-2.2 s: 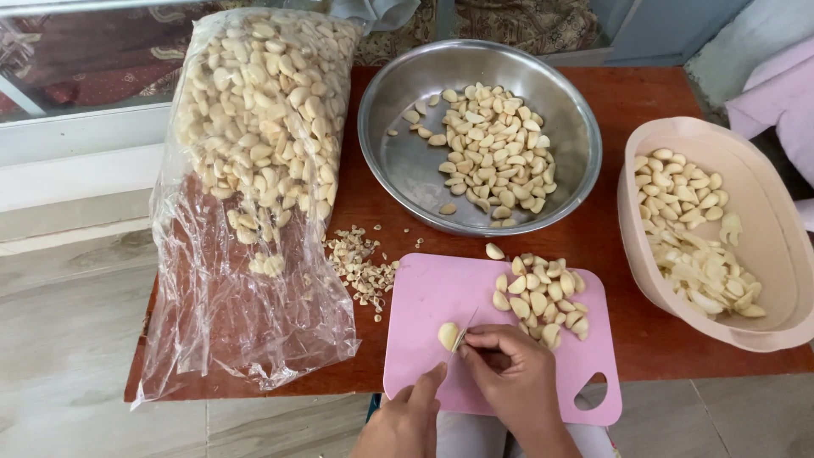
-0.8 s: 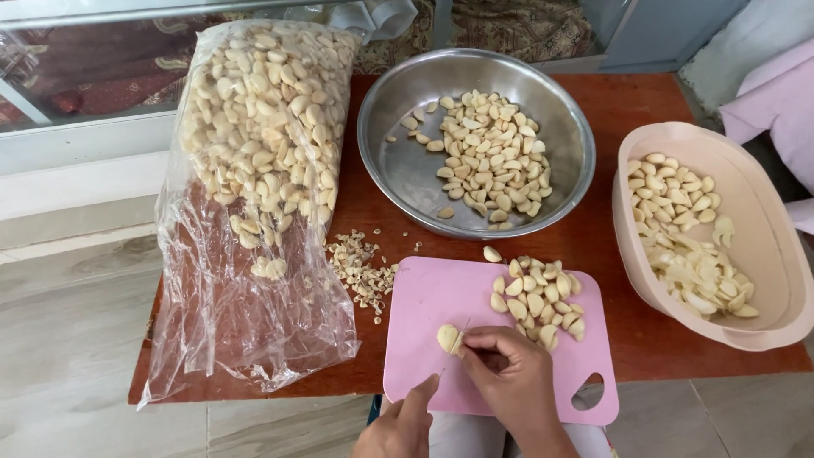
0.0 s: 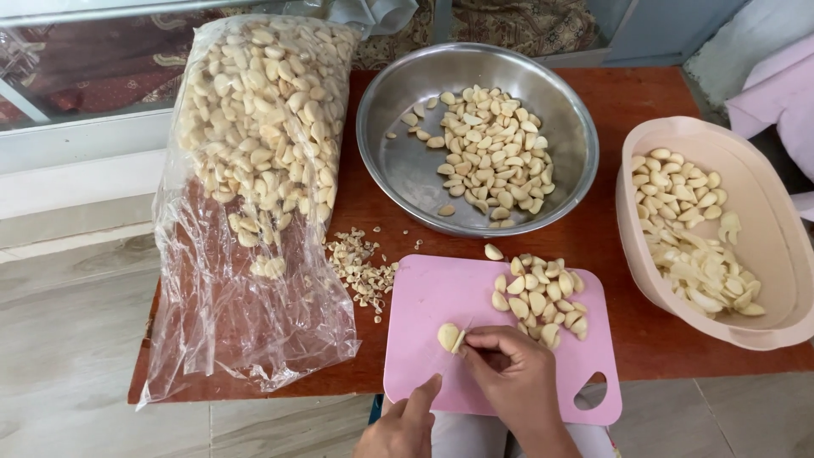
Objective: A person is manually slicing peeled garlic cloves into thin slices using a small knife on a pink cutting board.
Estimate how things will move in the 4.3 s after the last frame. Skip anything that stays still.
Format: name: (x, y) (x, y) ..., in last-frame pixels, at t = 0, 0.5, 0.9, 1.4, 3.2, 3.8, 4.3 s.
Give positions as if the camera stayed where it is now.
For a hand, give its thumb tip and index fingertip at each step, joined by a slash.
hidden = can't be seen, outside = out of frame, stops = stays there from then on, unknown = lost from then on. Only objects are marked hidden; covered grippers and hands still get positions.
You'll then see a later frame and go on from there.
small knife: (452, 354) (456, 346) (454, 348) (448, 358) (434, 371) (443, 360) (476, 329)
peeled garlic clove: hidden hidden hidden hidden (544, 301) (547, 300) (509, 352)
left hand: (422, 423)/(435, 377) (430, 409)/(438, 368) (430, 411)/(438, 371) (423, 415)/(433, 373) (412, 399)/(426, 384) (421, 404)/(433, 373) (463, 371)/(467, 360)
right hand: (463, 350)/(464, 340) (465, 350)/(465, 341) (465, 349)/(465, 342) (463, 350)/(462, 337) (543, 299)/(538, 294) (553, 309)/(546, 288) (507, 364)/(507, 341)

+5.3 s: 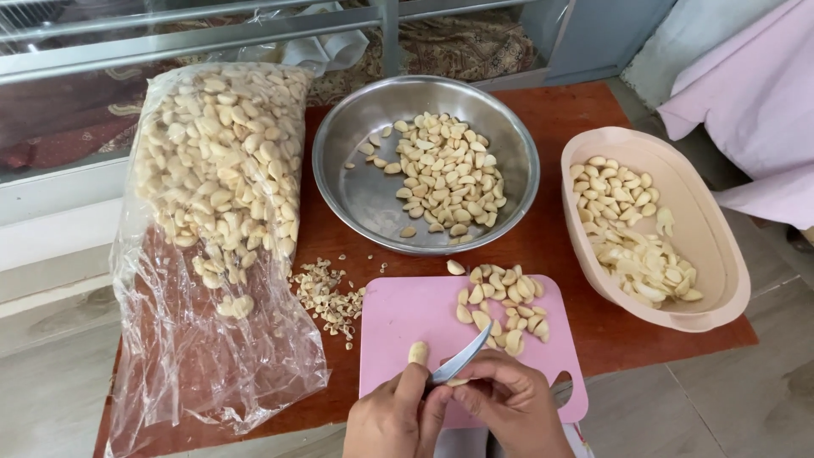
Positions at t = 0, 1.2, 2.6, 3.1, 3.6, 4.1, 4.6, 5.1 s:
small knife: (458, 360) (399, 315) (372, 305) (321, 292) (387, 352) (420, 383) (430, 379) (435, 378)
peeled garlic clove: (457, 380) (434, 357) (429, 346) (441, 357) (447, 361) (442, 366) (441, 360) (440, 359)
left hand: (446, 390)/(427, 359) (385, 350)/(392, 360) (369, 336)/(368, 354) (331, 308)/(307, 335) (384, 386)/(391, 339) (399, 435)/(408, 391) (402, 446)/(420, 398) (407, 449)/(425, 405)
right hand: (454, 391)/(452, 376) (441, 362)/(434, 347) (441, 354)/(433, 343) (445, 371)/(444, 346) (447, 373)/(449, 363) (440, 377)/(436, 358) (444, 369)/(441, 353) (446, 369)/(444, 356)

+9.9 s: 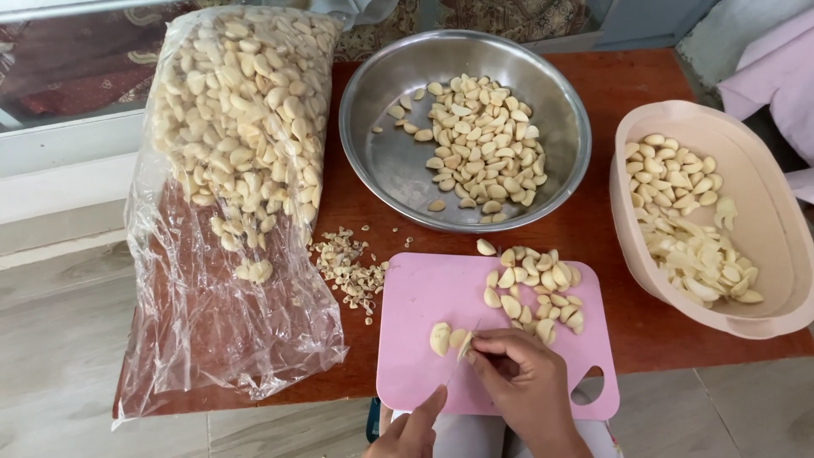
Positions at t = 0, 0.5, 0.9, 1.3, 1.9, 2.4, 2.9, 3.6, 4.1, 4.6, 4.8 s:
small knife: (455, 365) (460, 356) (463, 348) (451, 366) (452, 372) (452, 371) (460, 357) (462, 349) (453, 369) stops
left hand: (423, 435)/(445, 394) (424, 426)/(445, 385) (437, 411)/(447, 371) (420, 425)/(438, 382) (420, 431)/(440, 398) (421, 426)/(439, 396) (424, 425)/(444, 384) (420, 412)/(443, 368) (417, 432)/(439, 396) (426, 442)/(442, 399) (414, 433)/(441, 396)

